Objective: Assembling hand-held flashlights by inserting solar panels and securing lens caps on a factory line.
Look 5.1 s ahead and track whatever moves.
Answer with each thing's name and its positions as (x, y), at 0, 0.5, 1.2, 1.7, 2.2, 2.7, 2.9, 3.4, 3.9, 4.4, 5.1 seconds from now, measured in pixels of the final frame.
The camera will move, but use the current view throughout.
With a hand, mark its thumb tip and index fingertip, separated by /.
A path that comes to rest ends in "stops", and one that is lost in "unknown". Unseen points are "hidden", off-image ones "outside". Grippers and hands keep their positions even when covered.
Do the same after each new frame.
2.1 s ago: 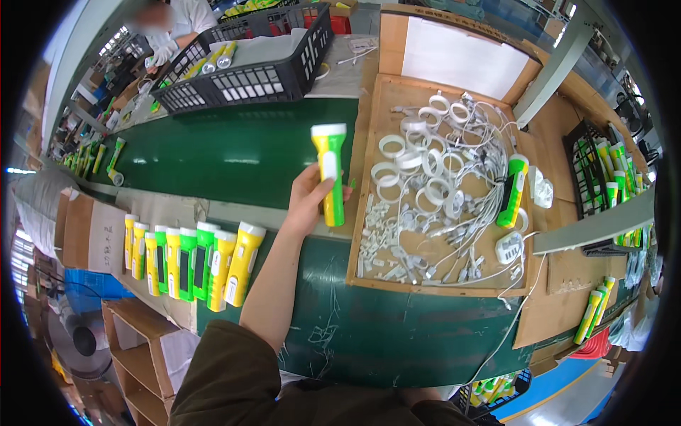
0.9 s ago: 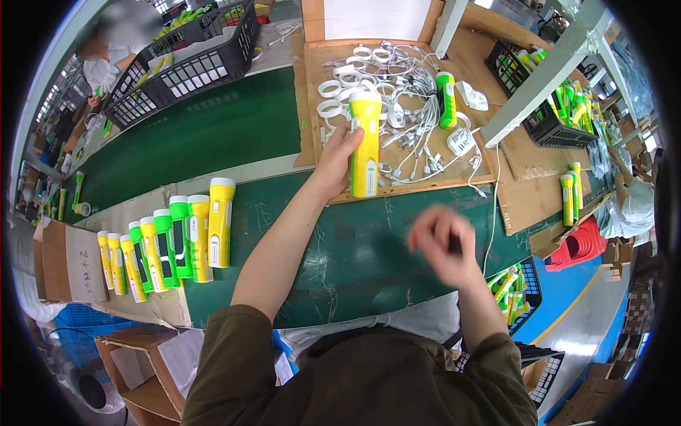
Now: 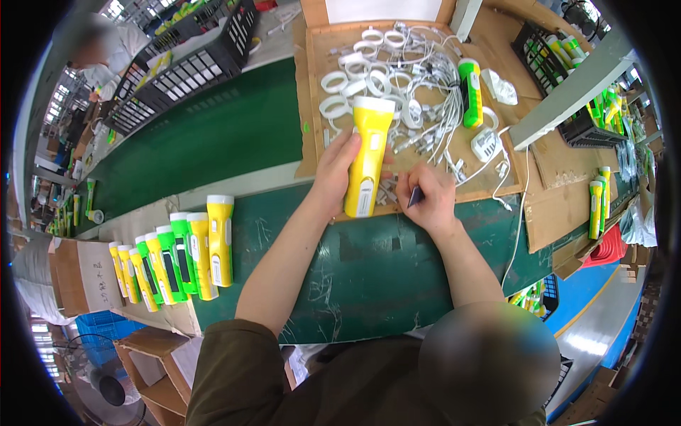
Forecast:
yellow and green flashlight: (367, 158) (358, 156) (364, 150) (361, 157) (360, 155) (382, 151) (385, 154) (350, 147) (383, 161) (386, 155) (355, 148)
small dark solar panel: (415, 196) (424, 171) (408, 180) (410, 183) (413, 180) (400, 185) (387, 206) (379, 229) (414, 190) (399, 193) (378, 243)
left hand: (346, 129)/(373, 129) (351, 128)/(369, 140) (359, 123)/(374, 127) (353, 125)/(374, 142) (344, 118)/(378, 134) (394, 143)/(382, 123) (396, 149)/(386, 128) (337, 115)/(357, 124) (385, 135)/(386, 128) (395, 147)/(388, 126) (339, 108)/(357, 119)
right hand: (401, 174)/(415, 185) (407, 171)/(427, 161) (395, 183)/(409, 173) (397, 183)/(412, 175) (400, 180)/(414, 171) (390, 191)/(396, 182) (382, 208)/(384, 197) (377, 232)/(376, 214) (378, 196)/(404, 184) (389, 200)/(395, 193) (376, 237)/(384, 231)

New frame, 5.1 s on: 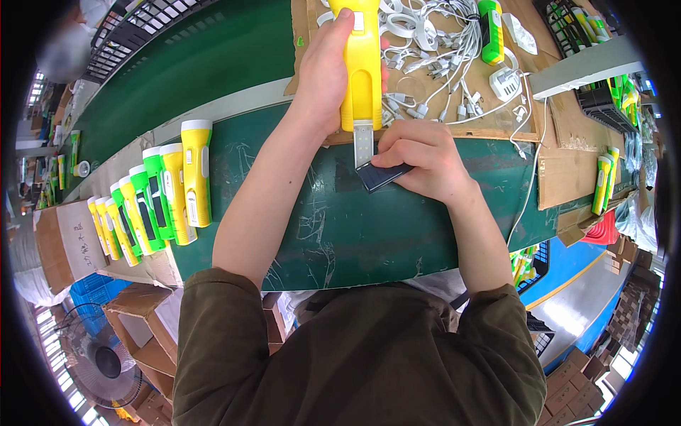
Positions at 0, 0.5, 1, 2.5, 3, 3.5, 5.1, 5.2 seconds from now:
yellow and green flashlight: (361, 62) (364, 67) (402, 79) (374, 83) (407, 99) (400, 102) (383, 88) (388, 89)
small dark solar panel: (383, 174) (387, 177) (442, 106) (440, 115) (469, 111) (468, 102) (479, 98) (489, 93)
left hand: (344, 14)/(365, 31) (345, 14)/(376, 35) (396, 43)/(406, 48) (372, 49)/(385, 69) (437, 119)/(416, 71) (409, 78)/(414, 71) (386, 61)/(390, 65) (369, 49)/(401, 72)
right hand: (381, 168)/(391, 160) (381, 171)/(391, 162) (388, 116)/(420, 98) (437, 118)/(434, 99) (439, 98)/(449, 95) (438, 92)/(446, 103) (451, 85)/(462, 93) (467, 80)/(476, 77)

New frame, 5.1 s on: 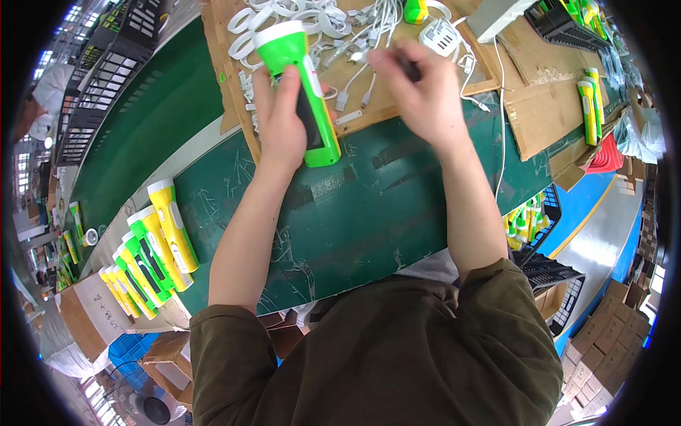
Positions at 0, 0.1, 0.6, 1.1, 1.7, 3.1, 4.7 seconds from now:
yellow and green flashlight: (304, 96) (309, 94) (296, 98) (299, 86) (282, 76) (564, 107) (606, 106)
small dark solar panel: (408, 67) (418, 57) (350, 126) (344, 115) (326, 113) (566, 137) hidden
yellow and green flashlight: (173, 226) (173, 226) (173, 226) (173, 226) (173, 226) (173, 226) (180, 204)
left hand: (294, 69)/(307, 69) (274, 65)/(319, 72) (249, 65)/(305, 42) (256, 71)/(302, 51) (262, 78)/(272, 64) (349, 120)/(350, 68) (208, 235)/(178, 231)
right hand: (370, 66)/(389, 69) (387, 53)/(398, 46) (313, 155)/(314, 97) (320, 136)/(333, 83) (315, 130)/(323, 78) (554, 139)/(568, 130) (605, 127)/(606, 116)

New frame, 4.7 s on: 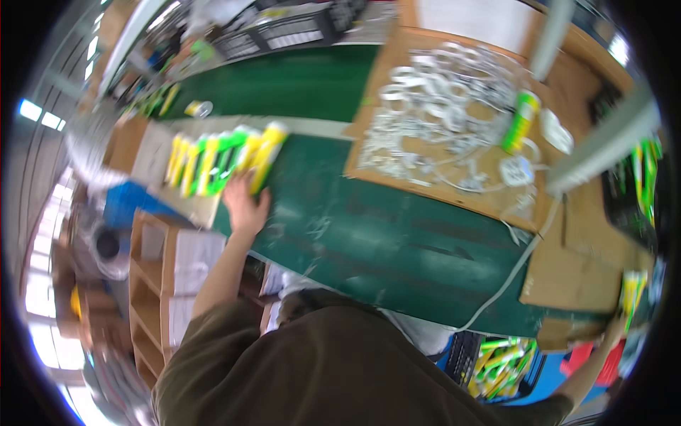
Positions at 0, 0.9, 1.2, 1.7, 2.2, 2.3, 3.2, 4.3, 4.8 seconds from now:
yellow and green flashlight: (631, 297) (620, 289) stops
small dark solar panel: hidden (431, 312) (440, 299) (440, 294) (349, 174) (362, 166) (335, 218) (354, 206) (354, 206)
yellow and green flashlight: (265, 158) (319, 171) (352, 165) (343, 167) (336, 155) (336, 154) (327, 147) (340, 169) (341, 171)
left hand: (265, 193)/(249, 172) (322, 150)/(340, 168) (363, 141)/(377, 157) (353, 142)/(367, 160) (345, 140)/(359, 135) (341, 135)/(362, 141) (321, 126)/(353, 135) (351, 149)/(372, 165) (352, 150)/(373, 166)
right hand: (619, 317)/(626, 307) (433, 295)/(435, 292) (437, 281)/(440, 279) (435, 283)/(449, 278) (354, 180)/(363, 173) (357, 174)/(365, 168) (335, 228)/(327, 211) (341, 198)/(355, 197) (342, 199)/(356, 198)

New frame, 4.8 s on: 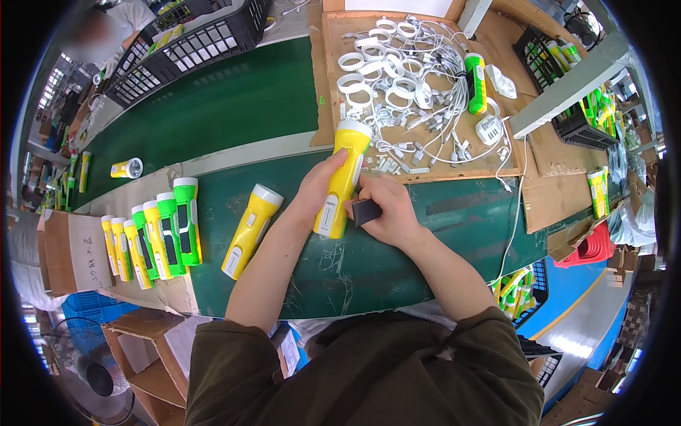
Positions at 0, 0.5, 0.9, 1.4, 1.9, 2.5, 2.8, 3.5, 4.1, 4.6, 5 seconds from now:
small dark solar panel: (366, 211) (396, 189) (381, 175) (373, 182) (378, 192) (382, 177) (426, 160) (414, 158) (455, 222) (474, 215) (475, 244)
yellow and green flashlight: (342, 179) (338, 160) (342, 176) (344, 179) (342, 182) (344, 184) (350, 184) (363, 188) (393, 238) (388, 227) (394, 224)
left hand: (341, 151)/(362, 162) (321, 142)/(354, 147) (330, 177)/(357, 147) (331, 180)/(357, 147) (312, 143)/(354, 146) (305, 148)/(344, 135) (330, 148)/(341, 126) (386, 190)/(373, 150) (422, 264)/(427, 239) (415, 267)/(431, 209) (410, 251)/(429, 209)
right hand: (347, 208)/(366, 202) (366, 190)/(377, 168) (367, 178)/(372, 171) (361, 186)/(365, 174) (343, 205)/(370, 185) (344, 203)/(377, 189) (393, 154)/(410, 155) (380, 158)/(386, 142) (419, 240)/(415, 195) (417, 254)/(427, 153) (430, 261)/(425, 217)

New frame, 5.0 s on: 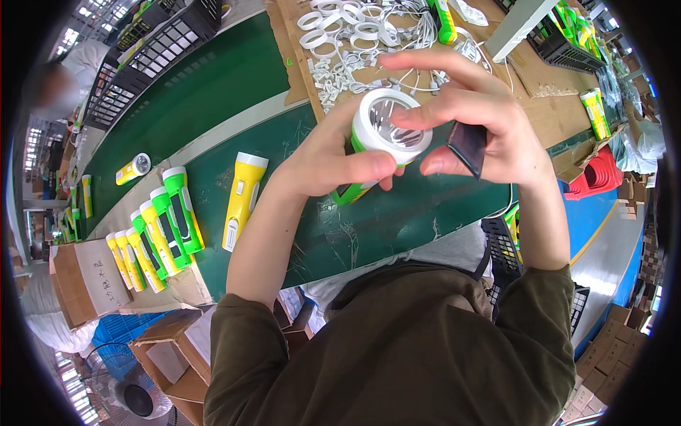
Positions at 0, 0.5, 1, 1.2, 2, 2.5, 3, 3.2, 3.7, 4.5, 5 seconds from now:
small dark solar panel: (467, 147) (462, 157) (443, 143) (439, 147) (448, 141) (456, 152) (455, 160) (455, 152) (453, 138) (449, 139) (445, 139)
yellow and green flashlight: (375, 146) (387, 142) (385, 141) (386, 138) (398, 141) (397, 143) (396, 142) (395, 141) (393, 140) (391, 138) (398, 141)
left hand: (395, 166)/(411, 128) (407, 181)/(409, 105) (407, 168)/(406, 115) (411, 164)/(402, 109) (428, 172)/(418, 113) (412, 177)/(419, 123) (423, 177)/(401, 105) (417, 175)/(398, 102) (382, 134)/(401, 106) (398, 147)/(394, 96) (413, 162)/(397, 104)
right hand: (422, 177)/(403, 127) (422, 186)/(405, 130) (415, 159)/(404, 129) (417, 155)/(405, 128) (430, 156)/(399, 108) (441, 159)/(404, 127) (431, 164)/(418, 135) (427, 163)/(422, 135) (430, 154)/(421, 124) (427, 152)/(423, 124) (435, 160)/(390, 108)

